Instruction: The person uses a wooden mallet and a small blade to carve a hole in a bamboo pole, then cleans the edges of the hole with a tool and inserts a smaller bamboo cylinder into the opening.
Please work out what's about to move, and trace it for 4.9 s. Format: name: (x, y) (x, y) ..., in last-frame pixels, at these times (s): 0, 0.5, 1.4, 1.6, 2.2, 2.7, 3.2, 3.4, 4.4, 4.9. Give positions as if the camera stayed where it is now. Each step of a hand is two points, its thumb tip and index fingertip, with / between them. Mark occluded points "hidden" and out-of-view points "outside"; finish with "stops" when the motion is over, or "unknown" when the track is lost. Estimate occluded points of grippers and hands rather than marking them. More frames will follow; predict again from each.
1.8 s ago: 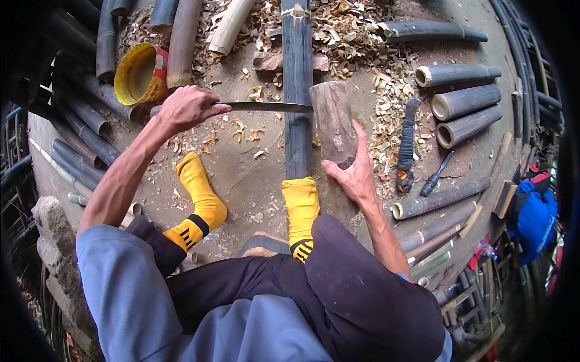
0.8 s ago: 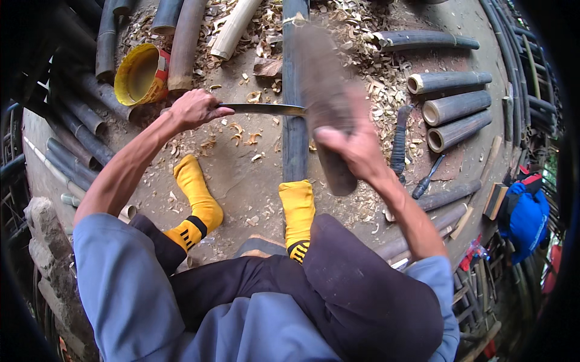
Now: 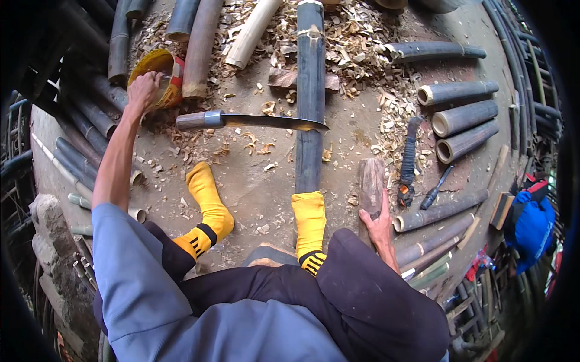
machete with wooden handle: (252, 120) (250, 117) (257, 142) (253, 154) (252, 159) (253, 157) (253, 157) (253, 156) (255, 145) (256, 147)
wooden log mallet: (371, 197) (369, 195) (374, 180) (354, 182) (346, 180) (345, 178) (346, 176) (345, 175) (311, 186) (321, 174)
left hand: (156, 79)/(155, 75) (208, 134)/(207, 122) (218, 142)/(217, 131) (214, 154)/(211, 146) (214, 156)/(213, 148) (215, 155)/(214, 148) (215, 155)/(214, 148) (214, 154)/(215, 145) (213, 141)/(218, 131) (220, 142)/(223, 134)
right hand: (362, 213)/(386, 190) (360, 211)/(380, 190) (359, 201)/(391, 175) (342, 208)/(366, 181) (338, 209)/(362, 180) (339, 208)/(363, 178) (342, 206)/(365, 175) (346, 209)/(367, 175) (345, 197)/(333, 175) (342, 182)/(342, 163)

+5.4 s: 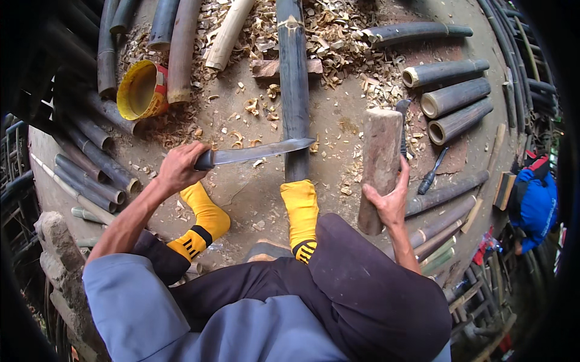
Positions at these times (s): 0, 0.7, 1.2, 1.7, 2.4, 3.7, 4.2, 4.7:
machete with wooden handle: (243, 155) (244, 117) (242, 113) (244, 116) (242, 121) (247, 145) (248, 140) (252, 116)
wooden log mallet: (380, 169) (357, 149) (298, 91) (300, 96) (308, 94) (341, 158) (302, 187) (376, 131)
left hand: (207, 171)/(208, 153) (207, 127)/(201, 121) (207, 121)/(203, 115) (207, 125)/(205, 120) (206, 136)/(205, 127) (209, 145)/(212, 135) (209, 141)/(212, 128) (212, 135)/(210, 126)
right hand: (366, 186)/(399, 152) (351, 184)/(381, 144) (332, 144)/(344, 87) (320, 133)/(312, 80) (323, 151)/(318, 94) (342, 187)/(363, 145) (324, 195)/(309, 173) (369, 156)/(398, 112)

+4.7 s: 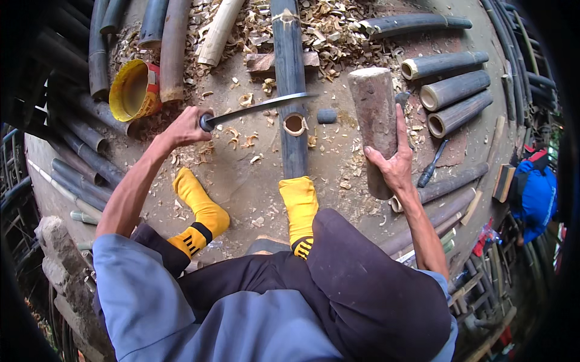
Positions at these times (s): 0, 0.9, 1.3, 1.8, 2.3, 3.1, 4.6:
machete with wooden handle: (245, 110) (244, 150) (243, 132) (258, 76) (237, 82) (449, 100) hidden
wooden log mallet: (377, 129) (365, 150) (320, 153) (355, 174) stops
carving knife with black wrapped handle: (401, 101) (401, 101) (401, 101) (401, 101) (401, 101) (401, 101) (114, 73)
left hand: (205, 132)/(203, 123) (201, 143)/(204, 131) (206, 137)/(210, 129) (293, 126)/(284, 125) (271, 129)/(261, 130) (263, 137)/(261, 124) (304, 115)/(302, 106)
right hand: (368, 149)/(397, 103) (355, 173)/(380, 124) (325, 186)/(327, 149) (328, 126)/(321, 113) (420, 22)/(431, 11) (445, 131)/(459, 126) (115, 90)/(96, 75)

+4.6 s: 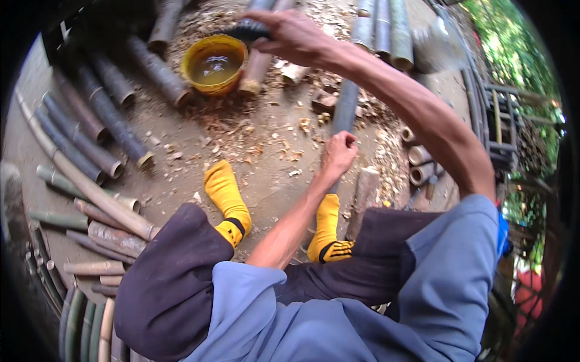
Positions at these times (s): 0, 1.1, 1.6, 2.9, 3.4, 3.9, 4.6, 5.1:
carving knife with black wrapped handle: (246, 33) (375, 168) (344, 182) (357, 167) (361, 163) (377, 160) (299, 145) (298, 156)
left hand: (356, 147)/(351, 140) (352, 162)/(363, 164) (333, 169)/(334, 180) (352, 165)/(353, 171) (353, 161)/(353, 169) (376, 184)/(368, 174) (287, 151)/(285, 144) (283, 162)/(286, 155)
right hand: (254, 46)/(240, 19) (373, 177)/(359, 163) (337, 194)/(338, 168) (358, 178)/(354, 166) (360, 173)/(357, 163) (377, 163)/(380, 141) (311, 155)/(305, 147) (309, 162)/(308, 146)

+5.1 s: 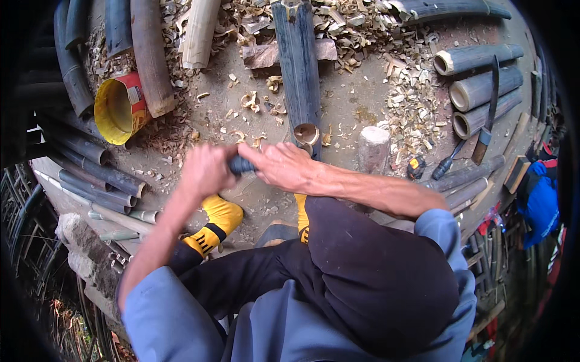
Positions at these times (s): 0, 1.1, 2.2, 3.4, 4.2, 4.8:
carving knife with black wrapped handle: (241, 164) (268, 196) (248, 185) (288, 209) (263, 115) (282, 203)
left hand: (232, 170)/(236, 156) (271, 201)/(269, 183) (254, 192)/(248, 179) (299, 209)/(289, 195) (231, 103)/(234, 100) (291, 203)/(282, 191)
right hand: (261, 163)/(250, 145) (284, 182)/(274, 178) (264, 171)/(252, 170) (296, 197)/(302, 194) (267, 131)/(268, 106) (293, 192)/(301, 187)

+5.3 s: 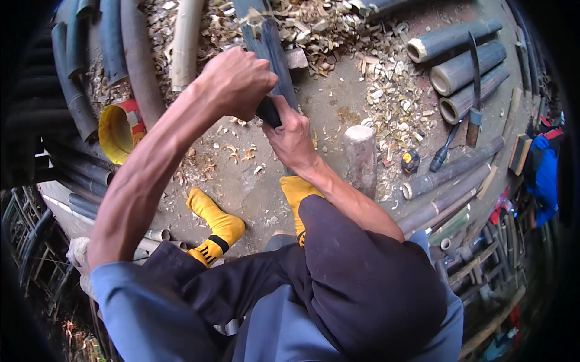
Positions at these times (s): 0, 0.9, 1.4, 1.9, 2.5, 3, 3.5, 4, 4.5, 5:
carving knife with black wrapped handle: (268, 111) (338, 160) (335, 115) (336, 160) (343, 132) (356, 125) (343, 21) stops
pale peeled bamboo cylinder: (186, 43) (186, 43) (186, 43) (186, 43) (186, 43) (186, 43) (215, 80) (271, 141) (317, 183) (325, 189)
left hand: (237, 101)/(239, 95) (332, 147)/(331, 153) (302, 132)/(311, 119) (323, 147)/(335, 148) (315, 133)/(326, 127) (253, 117)/(237, 115) (237, 88)/(252, 73) (286, 131)/(279, 95) (321, 139)/(303, 116) (321, 142)/(317, 131)
right hand: (270, 126)/(265, 103) (340, 168)/(338, 140) (329, 131)/(313, 117) (346, 166)/(327, 149) (334, 135)/(321, 119) (354, 140)/(349, 128) (279, 126)/(277, 99) (301, 178)/(295, 149) (350, 206)/(360, 172) (359, 205)/(374, 180)

